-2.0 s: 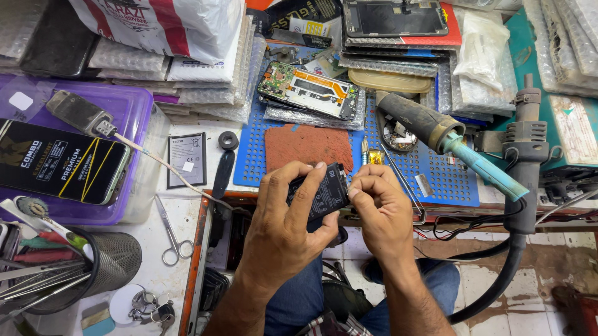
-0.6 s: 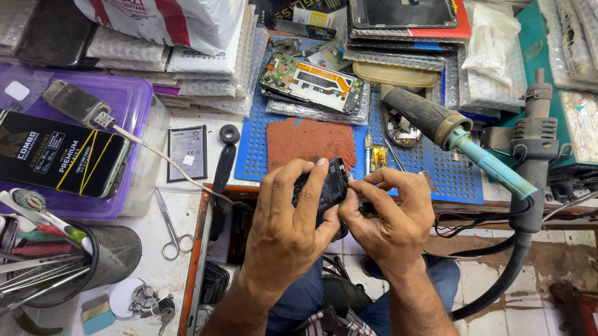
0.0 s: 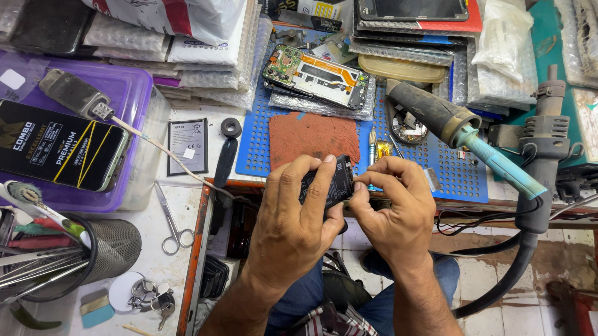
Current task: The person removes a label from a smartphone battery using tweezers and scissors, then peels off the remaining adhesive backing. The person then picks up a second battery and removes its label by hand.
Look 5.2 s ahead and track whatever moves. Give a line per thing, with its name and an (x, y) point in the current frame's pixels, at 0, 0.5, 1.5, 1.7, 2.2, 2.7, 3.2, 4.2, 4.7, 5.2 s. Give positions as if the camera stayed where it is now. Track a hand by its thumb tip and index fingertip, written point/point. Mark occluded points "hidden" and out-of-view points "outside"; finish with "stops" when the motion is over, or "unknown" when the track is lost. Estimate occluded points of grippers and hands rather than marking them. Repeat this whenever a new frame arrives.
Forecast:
black phone battery: (326, 186) (325, 186) (326, 186) (326, 188) (321, 189) (320, 190) (320, 190) (329, 200) (345, 209) (348, 213)
left hand: (336, 198)/(330, 157) (337, 198)/(331, 156) (338, 202)/(332, 157) (338, 204)/(331, 157) (336, 210)/(321, 156) (336, 209)/(319, 158) (335, 209)/(320, 158) (341, 227)/(334, 168) (342, 241)/(348, 178) (339, 243)/(354, 184)
right hand: (359, 184)/(363, 176) (357, 186)/(361, 179) (361, 187)/(360, 181) (362, 187)/(358, 183) (370, 189)/(364, 186) (375, 197)/(367, 198) (376, 200)/(364, 197) (369, 210)/(359, 205) (354, 230)/(349, 228) (347, 234)/(346, 230)

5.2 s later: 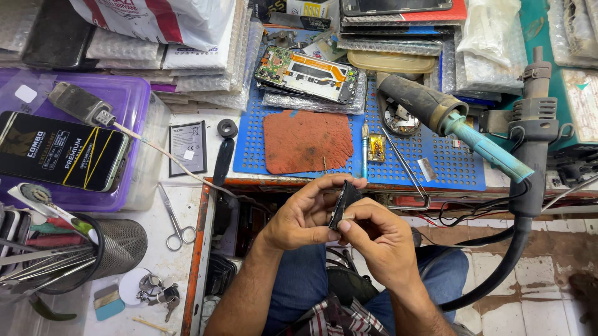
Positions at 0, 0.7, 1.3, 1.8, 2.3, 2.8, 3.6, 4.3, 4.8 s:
black phone battery: (344, 205) (342, 219) (350, 217) (350, 225) (349, 229) (349, 228) (343, 239) (339, 239) (331, 211)
left hand: (336, 235)/(348, 177) (326, 220)/(358, 214) (327, 212)/(370, 203) (337, 207)/(372, 205) (340, 210)/(368, 220) (341, 212)/(368, 221) (339, 207)/(360, 240) (340, 211)/(354, 239) (351, 237)/(339, 189)
right hand: (344, 226)/(343, 223) (356, 225)/(362, 211) (352, 229)/(353, 229) (393, 214)/(401, 198) (375, 212)/(375, 211) (381, 210)/(374, 194) (374, 199)/(363, 204) (360, 212)/(359, 210) (386, 200)/(380, 195)

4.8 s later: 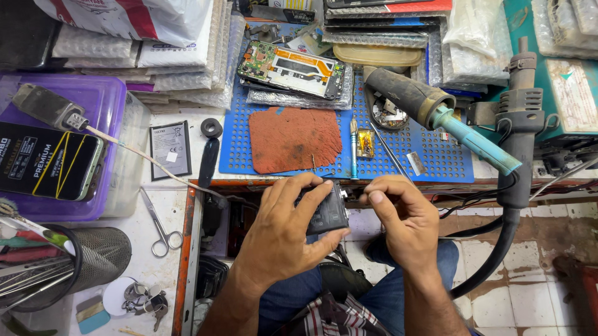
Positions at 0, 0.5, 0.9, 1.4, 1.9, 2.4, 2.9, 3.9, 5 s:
black phone battery: (320, 209) (315, 209) (318, 211) (312, 207) (267, 156) (271, 159) (288, 182) (323, 190) (307, 211)
left hand: (341, 235)/(328, 187) (334, 235)/(326, 186) (339, 236)/(330, 188) (331, 233)/(320, 183) (292, 178)/(271, 134) (296, 180)/(271, 137) (311, 209)/(281, 153) (316, 216)/(323, 168) (270, 190)/(323, 189)
right hand: (375, 195)/(370, 191) (356, 213)/(347, 212) (354, 209)/(343, 214) (356, 205)/(345, 211) (353, 216)/(350, 208) (355, 223)/(354, 215) (346, 207)/(342, 185) (335, 202)/(359, 184) (362, 199)/(371, 172)

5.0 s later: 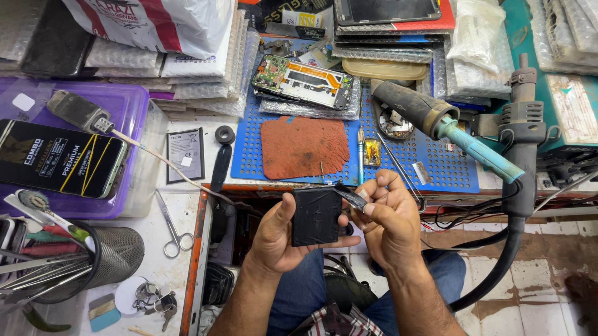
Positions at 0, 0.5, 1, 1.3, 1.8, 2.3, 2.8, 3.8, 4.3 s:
black phone battery: (316, 217) (304, 211) (301, 215) (298, 199) (302, 200) (313, 206) (317, 209) stops
small black strip with white tab: (353, 198) (353, 195) (368, 196) (372, 186) (373, 197) (375, 202) (373, 204) (335, 226) (330, 234)
left hand: (280, 195)/(331, 196) (270, 196)/(322, 189) (259, 181)/(316, 198) (264, 204)/(305, 178) (265, 184)/(314, 174) (276, 191)/(327, 180) (280, 192)/(328, 181) (289, 199)/(330, 187) (285, 197)/(330, 186)
right hand: (369, 206)/(378, 181) (370, 208)/(389, 182) (392, 200)/(412, 174) (390, 199)/(412, 178) (379, 212)/(396, 192) (381, 217)/(396, 195) (379, 220)/(394, 198) (350, 229)/(376, 219) (341, 236)/(359, 220)

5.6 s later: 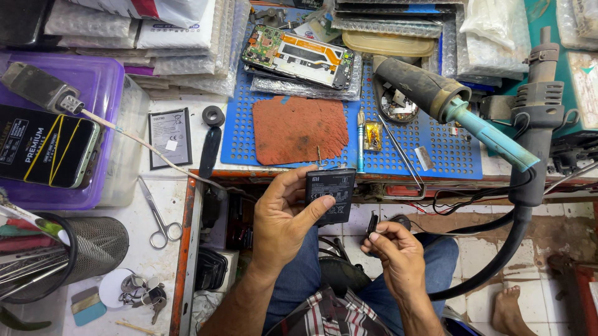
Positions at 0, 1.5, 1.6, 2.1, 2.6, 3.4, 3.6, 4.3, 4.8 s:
black phone battery: (329, 197) (341, 231) (341, 230) (354, 226) (370, 223) (363, 256) (357, 256) (368, 242) (360, 240)
left hand: (330, 201)/(317, 168) (335, 228)/(328, 209) (339, 231)/(330, 209) (348, 231)/(349, 219) (357, 231)/(357, 209) (334, 248)/(334, 236) (335, 251)/(333, 237) (360, 253)/(361, 230) (355, 252)/(355, 233)
right hand: (376, 235)/(376, 228) (356, 252)/(361, 221) (353, 245)/(359, 227) (367, 236)/(387, 210) (379, 231)/(402, 213) (390, 286)/(402, 253) (377, 284)/(376, 269) (376, 247)/(380, 241) (371, 244)/(373, 233)

